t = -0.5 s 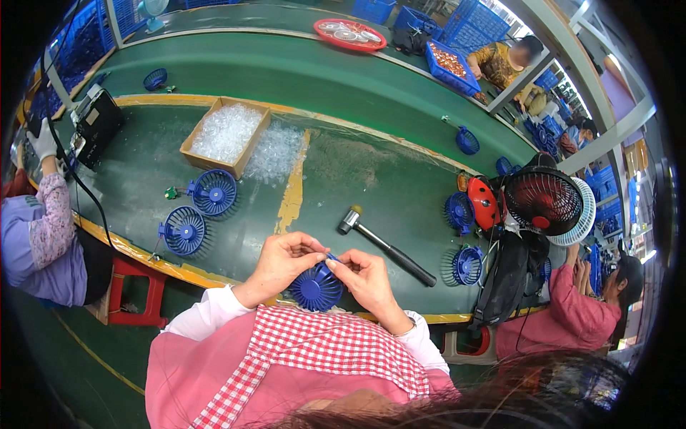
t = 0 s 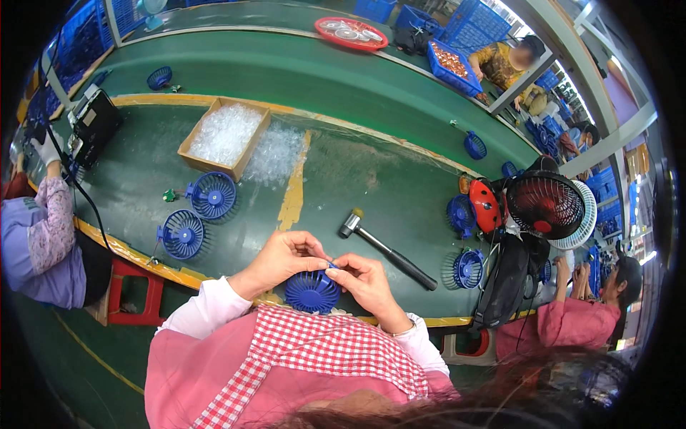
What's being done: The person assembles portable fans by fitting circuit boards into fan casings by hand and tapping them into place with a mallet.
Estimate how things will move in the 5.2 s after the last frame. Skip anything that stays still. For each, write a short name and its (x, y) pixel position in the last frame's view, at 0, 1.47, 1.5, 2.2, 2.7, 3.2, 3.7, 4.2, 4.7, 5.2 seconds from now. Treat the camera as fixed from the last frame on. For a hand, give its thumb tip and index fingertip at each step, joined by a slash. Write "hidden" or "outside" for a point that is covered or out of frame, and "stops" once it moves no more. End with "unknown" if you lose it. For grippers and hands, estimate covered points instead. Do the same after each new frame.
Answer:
blue fan casing with wired circuit board: (313, 290) (500, 185) stops
blue fan casing with wired circuit board: (213, 195) (213, 195) (213, 195) (213, 195) (213, 194) (213, 188) (281, 263) (309, 266) (333, 247) (337, 248)
left hand: (322, 262)/(321, 255) (302, 247)/(302, 247) (300, 248)/(300, 248) (245, 232)/(246, 220) (217, 216)/(213, 199) (211, 216)/(210, 203) (285, 291)/(286, 277) (283, 289)/(281, 260) (297, 270)/(296, 260) (306, 269)/(299, 263)
right hand: (326, 273)/(325, 271) (483, 371)/(500, 188) (483, 371)/(495, 193) (478, 379)/(448, 281) (426, 415)/(417, 372) outside (292, 265)/(291, 239) (328, 257)/(322, 241) (321, 272)/(322, 265) (317, 260)/(321, 250)

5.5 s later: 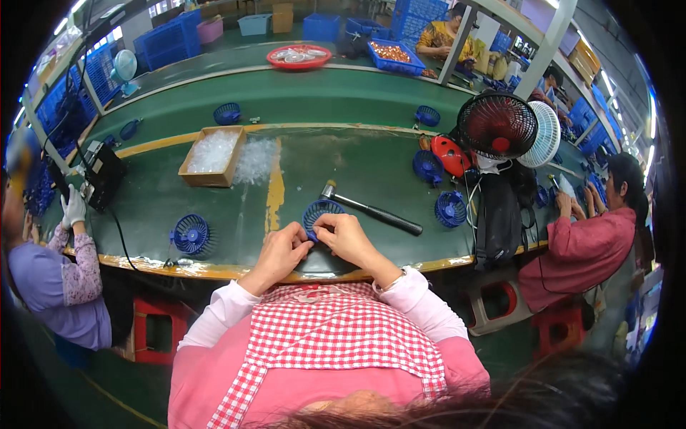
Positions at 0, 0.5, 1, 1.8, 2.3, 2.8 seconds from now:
left hand: (309, 244)/(302, 244) (307, 251)/(301, 253) (306, 258)/(301, 260) (311, 243)/(321, 233) (309, 255)/(315, 248) (316, 248)/(320, 248)
right hand: (316, 229)/(315, 227) (322, 228)/(316, 226) (314, 255)/(310, 241) (329, 220)/(329, 216) (328, 226)/(323, 224) (330, 226)/(328, 223)

